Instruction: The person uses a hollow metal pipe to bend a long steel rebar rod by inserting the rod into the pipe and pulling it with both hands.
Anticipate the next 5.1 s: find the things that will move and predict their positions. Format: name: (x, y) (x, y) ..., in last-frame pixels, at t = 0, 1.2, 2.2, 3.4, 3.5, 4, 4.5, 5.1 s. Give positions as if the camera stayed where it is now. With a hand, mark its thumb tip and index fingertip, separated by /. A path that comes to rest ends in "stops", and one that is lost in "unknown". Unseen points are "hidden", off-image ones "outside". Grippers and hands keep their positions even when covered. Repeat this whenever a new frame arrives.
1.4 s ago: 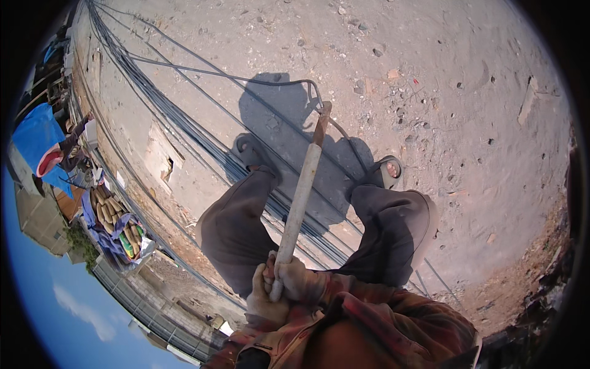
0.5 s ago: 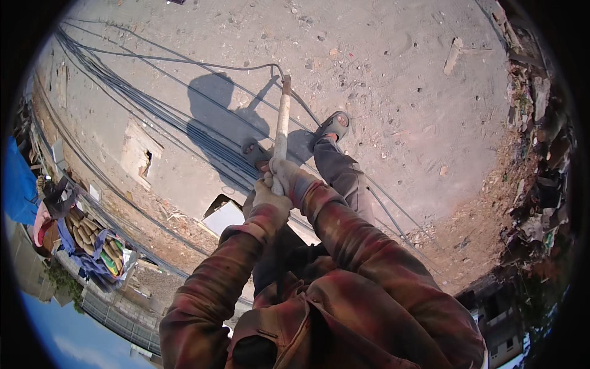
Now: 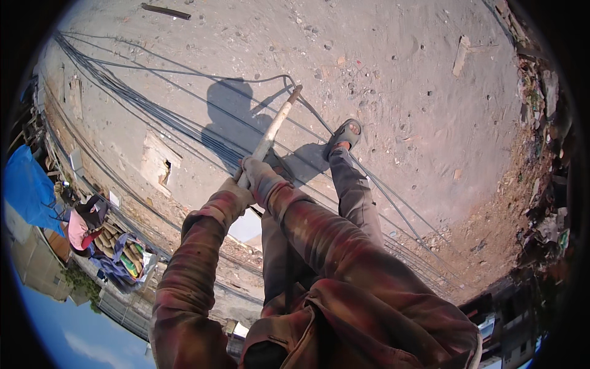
pale metal pipe with rusty tip: (271, 135) (291, 149) (330, 142) (255, 123) (255, 119) (238, 103) (259, 102) (252, 100)
long kinked steel rebar rod: (287, 76) (291, 79) (304, 77) (286, 67) (288, 66) (291, 66) (305, 67) (299, 64)
left hand: (259, 198)/(246, 183) (293, 221)/(277, 208) (318, 203)/(314, 185) (221, 187)/(223, 162) (214, 180)/(219, 154) (184, 147)/(196, 132) (199, 154)/(208, 143) (205, 142)/(203, 137)
right hand: (241, 160)/(239, 165) (275, 195)/(274, 197) (307, 165)/(303, 169) (225, 144)/(221, 150) (222, 138)/(223, 140) (199, 115)/(204, 120) (216, 117)/(223, 117) (214, 114)/(212, 120)

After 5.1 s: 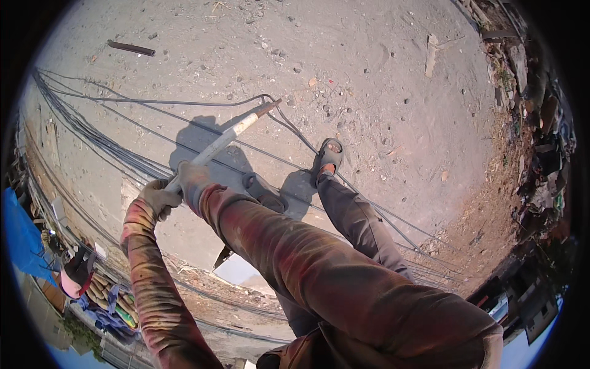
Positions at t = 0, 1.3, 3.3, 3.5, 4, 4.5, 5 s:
pale metal pipe with rusty tip: (221, 142) (190, 158) (284, 171) (293, 170) (312, 180) (276, 146) (286, 122)
long kinked steel rebar rod: (265, 95) (256, 142) (287, 121) (290, 116) (296, 118) (281, 115) (246, 106)
left hand: (177, 196)/(175, 191) (154, 140)/(165, 117) (265, 235)/(260, 227) (284, 233)/(278, 230) (318, 249)/(314, 240) (236, 189)/(235, 178) (322, 122)/(282, 127)
right hand: (183, 164)/(182, 171) (287, 129)/(284, 122) (263, 241)/(255, 222) (279, 243)/(268, 224) (317, 253)/(301, 234) (245, 179)/(245, 175) (301, 130)/(304, 128)

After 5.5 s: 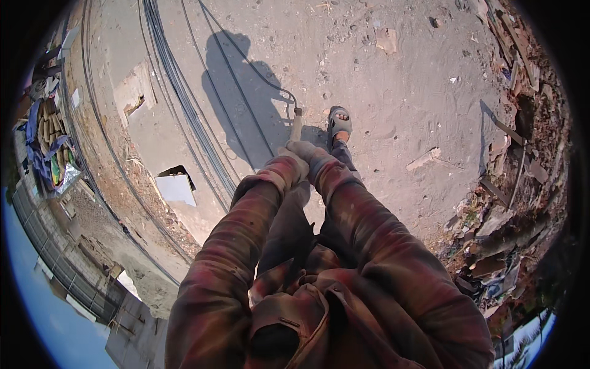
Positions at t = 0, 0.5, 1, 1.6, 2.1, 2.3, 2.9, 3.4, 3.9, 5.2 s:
pale metal pipe with rusty tip: (296, 132) (288, 148) (284, 160) (284, 148) (276, 153) (277, 156) (272, 168) (280, 160) (288, 180) hidden
long kinked steel rebar rod: (293, 96) (295, 98) (294, 96) (292, 90) (291, 92) (293, 91) (289, 93) (282, 83) stops
left hand: (303, 171)/(297, 160) (298, 192)/(283, 175) (297, 211)/(281, 186) (291, 192)/(287, 190) (286, 201)/(279, 197) (288, 205)/(280, 199) (289, 214)/(282, 209) (308, 210)/(299, 207) (295, 212)/(297, 207) (286, 155)/(275, 150)
right hand: (287, 153)/(288, 156) (285, 162)/(288, 169) (291, 178)/(293, 177) (279, 162)/(281, 166) (277, 171)/(280, 173) (282, 173)/(285, 174) (284, 184)/(286, 183) (294, 191)/(296, 182) (303, 167)/(304, 171) (423, 189)/(420, 196)

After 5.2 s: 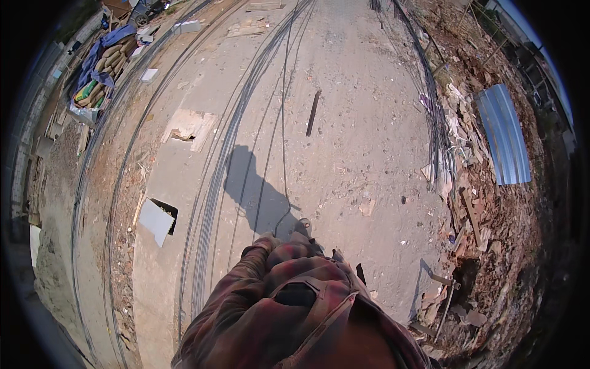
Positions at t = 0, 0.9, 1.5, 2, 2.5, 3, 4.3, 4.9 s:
pale metal pipe with rusty tip: hidden (382, 157) (364, 116) (354, 130) (355, 132) (355, 132) hidden hidden
dark rusty metal pipe: (313, 113) (313, 113) (313, 113) (313, 113) (315, 115) (337, 101) (293, 169) (274, 206)
left hand: (279, 240)/(271, 236) (285, 190)/(277, 198) (331, 175)/(317, 178) (332, 173)/(317, 175) (331, 164)/(317, 167) (337, 162)/(325, 170) (346, 227)/(347, 235) (373, 201)/(376, 205)
right hand: (360, 291)/(357, 295) (386, 165)/(387, 170) (372, 130)/(374, 131) (359, 144)/(362, 141) (316, 129)/(317, 132) (351, 108)/(352, 110) (304, 156)/(306, 157) (280, 199)/(284, 197)

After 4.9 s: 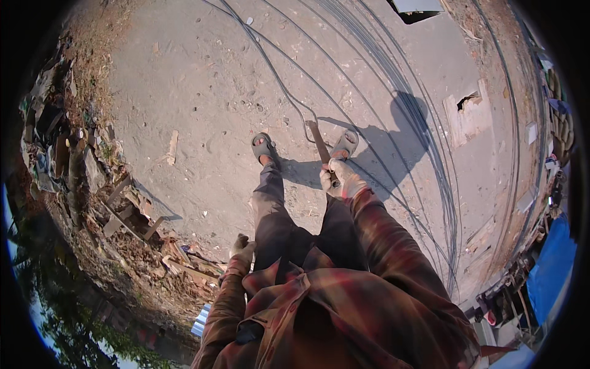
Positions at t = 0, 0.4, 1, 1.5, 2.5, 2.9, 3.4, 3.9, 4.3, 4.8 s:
dark rusty metal pipe: (323, 152) (313, 138) (305, 143) (299, 140) (295, 142) (304, 153) (305, 164) (315, 159) (298, 163) (300, 166)
left hand: (252, 242)/(246, 238) (267, 215)/(265, 210) (291, 194)/(292, 193) (294, 145)/(302, 154) (283, 143)/(296, 147) (311, 167)/(316, 173) (305, 186)/(308, 186) (327, 177)/(324, 176) (296, 185)/(297, 188) (293, 192)/(300, 193)
right hand: (325, 162)/(324, 167) (320, 142)/(316, 151) (308, 152)/(309, 159) (298, 157)/(298, 163) (294, 151)/(291, 156) (305, 169)/(308, 174) (314, 187)/(308, 192) (334, 179)/(327, 180) (304, 187)/(305, 189) (301, 194)/(308, 191)

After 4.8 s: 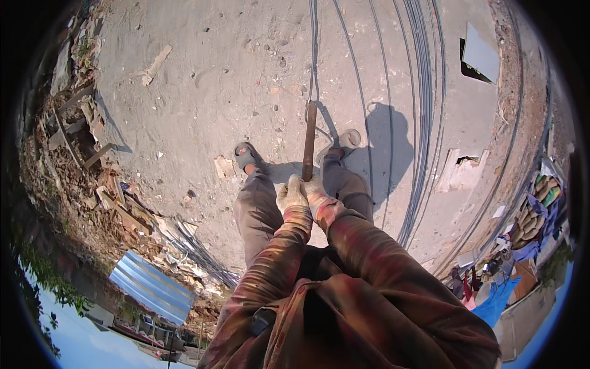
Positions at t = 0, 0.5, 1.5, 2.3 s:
dark rusty metal pipe: (309, 149) (323, 153) (315, 160) (310, 156)
long kinked steel rebar rod: (306, 118) (301, 118) (299, 119) (299, 132)
left hand: (292, 177)/(298, 181) (329, 193)/(329, 188) (305, 210)/(316, 211) (300, 175)/(305, 170)
right hand: (293, 180)/(300, 178) (328, 194)/(331, 189) (313, 209)/(320, 201) (300, 165)/(297, 167)

